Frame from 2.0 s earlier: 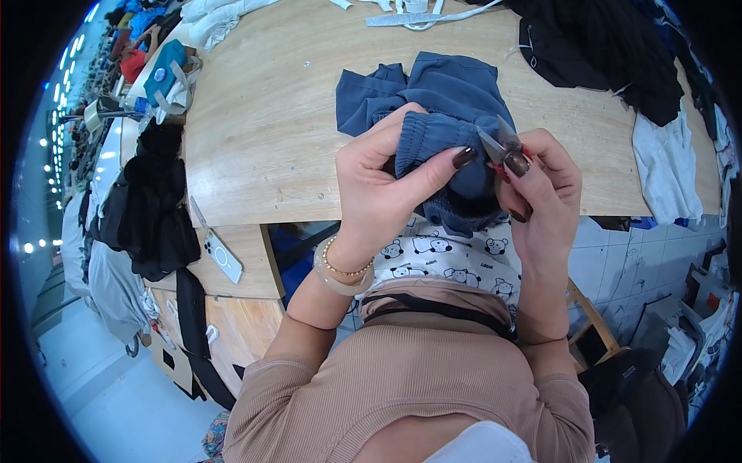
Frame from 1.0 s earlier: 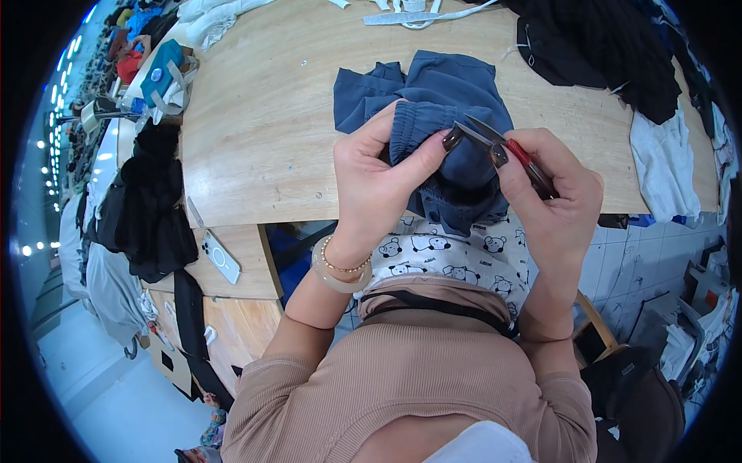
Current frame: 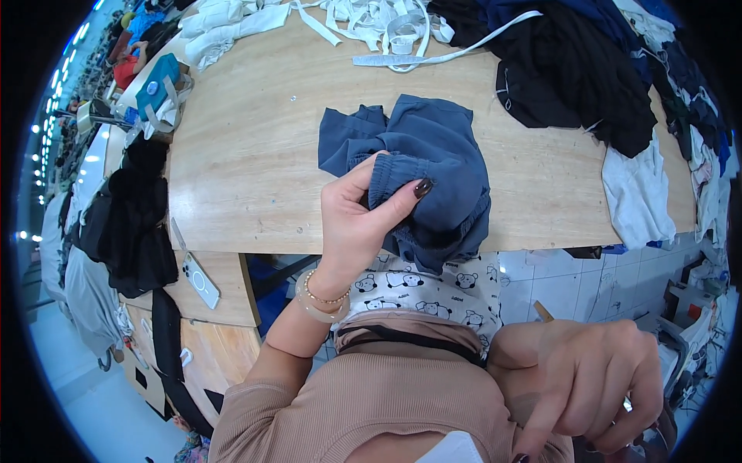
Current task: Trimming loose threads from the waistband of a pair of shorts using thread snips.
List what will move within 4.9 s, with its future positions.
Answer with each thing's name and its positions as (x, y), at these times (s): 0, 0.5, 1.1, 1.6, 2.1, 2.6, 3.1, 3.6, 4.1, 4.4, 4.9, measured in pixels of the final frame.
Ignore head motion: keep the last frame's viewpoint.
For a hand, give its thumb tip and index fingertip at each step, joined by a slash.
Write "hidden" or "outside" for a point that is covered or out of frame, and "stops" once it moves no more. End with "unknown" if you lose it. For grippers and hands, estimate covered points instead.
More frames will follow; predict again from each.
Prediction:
blue shorts: (423, 168) (430, 170) (427, 168) (421, 169) (347, 126) (401, 152) (394, 160) (395, 157) (396, 155) stops
red-handled thread snips: hidden hidden (675, 373) (564, 336) (452, 192) (545, 205) (499, 171) (509, 198) (483, 203) (479, 200) (488, 198)
left hand: (420, 189)/(421, 177) (416, 190)/(416, 178) (415, 187)/(415, 176) (423, 190)/(421, 176) (192, 18)/outside (434, 150)/(441, 138) (452, 222)/(456, 199) (432, 198)/(435, 182) (427, 197)/(433, 185) (426, 197)/(431, 183) (433, 199)/(439, 187)
right hand: outside/(601, 440) outside/(599, 435) (676, 386)/(653, 386) (492, 402)/(476, 367) (450, 195)/(426, 167) (508, 194)/(500, 180) (471, 173)/(459, 182) (490, 204)/(483, 192) (476, 211)/(475, 196) (473, 208)/(472, 193) (488, 201)/(484, 182)

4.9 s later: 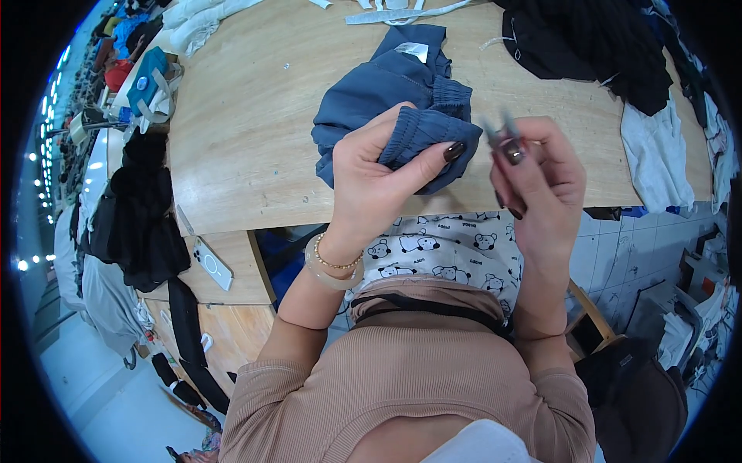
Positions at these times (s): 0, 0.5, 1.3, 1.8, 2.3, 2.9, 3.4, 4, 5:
red-handled thread snips: (508, 148) (499, 151) (586, 140) (504, 140) (596, 131) (503, 136) (498, 135) (568, 101) (496, 150)
left hand: (446, 152)/(451, 138) (442, 147)/(444, 134) (451, 145)/(454, 131) (446, 142)/(451, 128) (446, 137)/(448, 121) (446, 133)/(448, 115) (445, 133)/(449, 111) (451, 139)/(452, 122) (443, 147)/(449, 133)
right hand: (508, 151)/(502, 130) (495, 160)/(494, 135) (612, 141)/(586, 110) (497, 145)/(492, 134) (604, 125)/(596, 97) (496, 141)/(491, 127) (492, 139)/(488, 125) (530, 106)/(541, 61) (499, 154)/(498, 146)

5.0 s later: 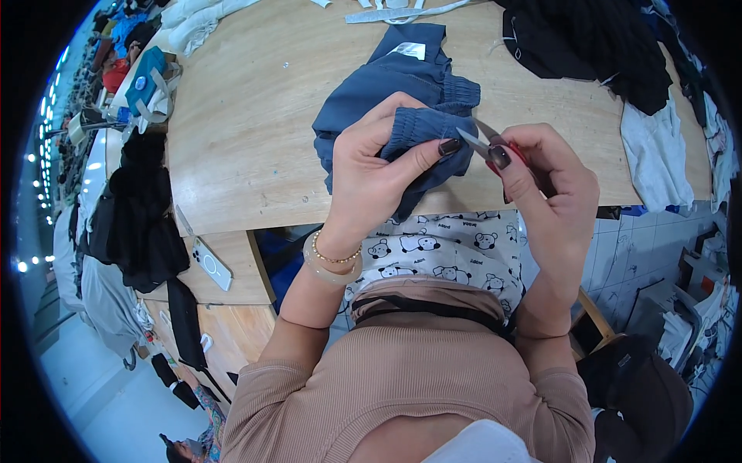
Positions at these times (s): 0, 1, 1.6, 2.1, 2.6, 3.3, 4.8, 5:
left hand: (446, 147)/(452, 133) (451, 151)/(453, 134) (451, 153)/(457, 134) (451, 151)/(457, 135) (464, 154)/(464, 137) (450, 149)/(455, 134) stops
right hand: (502, 154)/(501, 147) (493, 152)/(491, 144) (505, 159)/(505, 148) (505, 156)/(504, 148) (513, 134)/(503, 127) (473, 149)/(470, 116) (500, 148)/(503, 136) (496, 147)/(500, 135)

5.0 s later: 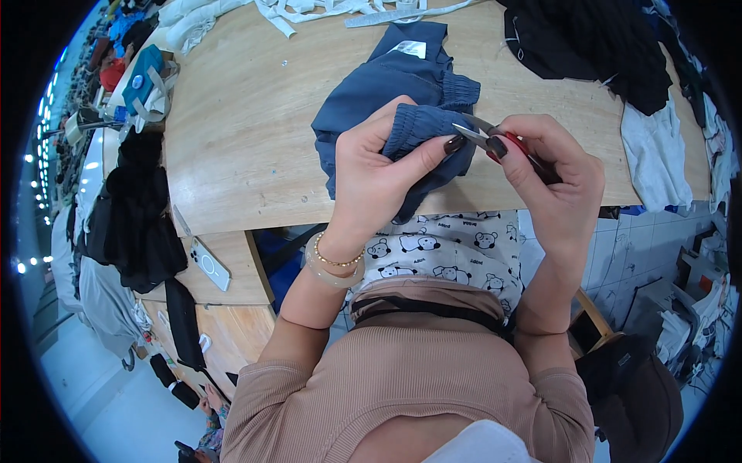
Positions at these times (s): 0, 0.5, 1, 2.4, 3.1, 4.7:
red-handled thread snips: (504, 141) (507, 144) (507, 142) (492, 139) (508, 114) (503, 158)
left hand: (450, 146)/(452, 130) (450, 144)/(452, 129) (449, 146)/(455, 127) (450, 147)/(452, 132) (459, 170)/(462, 139) (439, 149)/(445, 133)
right hand: (499, 146)/(503, 135) (502, 147)/(503, 135) (501, 145)/(505, 134) (496, 140)/(495, 124) (481, 125)/(478, 117) (497, 163)/(499, 155)

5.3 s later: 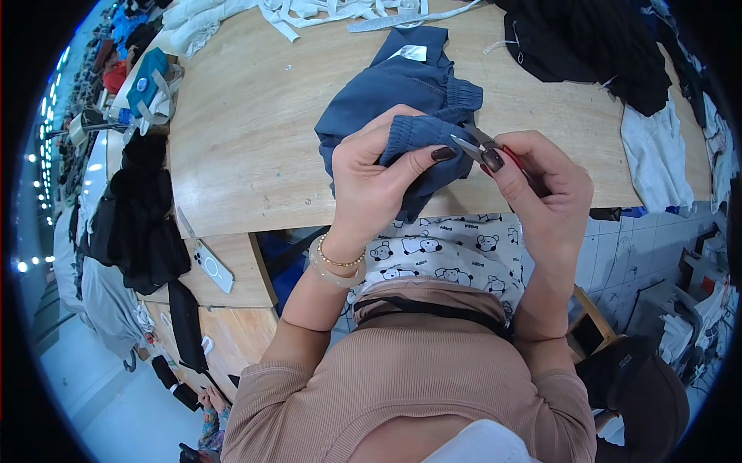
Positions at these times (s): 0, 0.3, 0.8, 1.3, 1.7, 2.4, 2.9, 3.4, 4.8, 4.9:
red-handled thread snips: (499, 156) (498, 156) (499, 158) (500, 160) (499, 158) (550, 128) (533, 127) (499, 125) (557, 104) (524, 124)
left hand: (443, 152)/(446, 139) (443, 151)/(446, 135) (443, 150)/(445, 134) (442, 152)/(448, 135) (445, 150)/(448, 136) (449, 157)/(447, 141) (448, 157)/(451, 140) (452, 165)/(453, 147) (448, 157)/(448, 144) (446, 152)/(443, 139)
right hand: (494, 159)/(492, 151) (493, 161)/(491, 154) (496, 161)/(491, 154) (497, 164)/(496, 157) (495, 161)/(494, 154) (550, 124)/(543, 110) (504, 139)/(519, 99) (470, 136)/(475, 119) (532, 98)/(527, 89) (520, 123)/(517, 111)

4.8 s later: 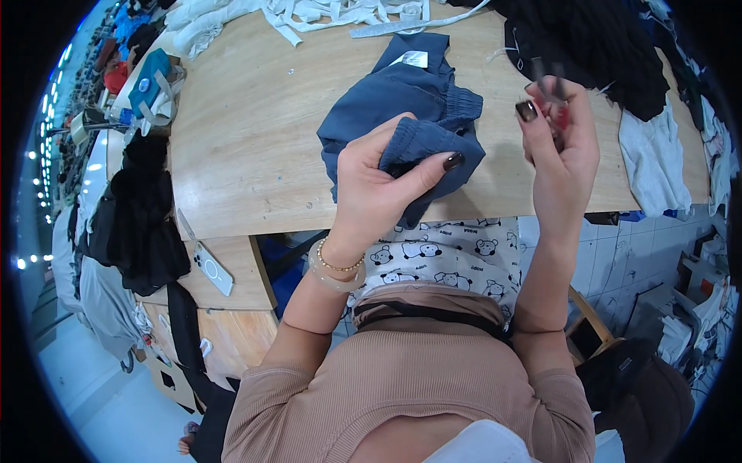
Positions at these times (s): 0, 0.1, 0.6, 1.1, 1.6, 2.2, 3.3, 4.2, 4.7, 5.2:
red-handled thread snips: (554, 110) (522, 130) (499, 152) (498, 149) (500, 150) (485, 149) (507, 148) (498, 150) (529, 123) (515, 121)
left hand: (448, 161)/(448, 149) (446, 157)/(443, 144) (442, 151)/(439, 140) (444, 151)/(441, 138) (446, 152)/(444, 139) (450, 151)/(446, 139) (446, 154)/(445, 141) (446, 150)/(444, 140) (453, 153)/(449, 141) (460, 176)/(460, 146)
right hand: (530, 104)/(525, 95) (518, 128)/(516, 117) (494, 158)/(498, 147) (493, 156)/(497, 145) (495, 156)/(500, 145) (486, 151)/(484, 138) (503, 152)/(504, 143) (493, 159)/(496, 143) (516, 130)/(519, 101) (480, 129)/(477, 124)

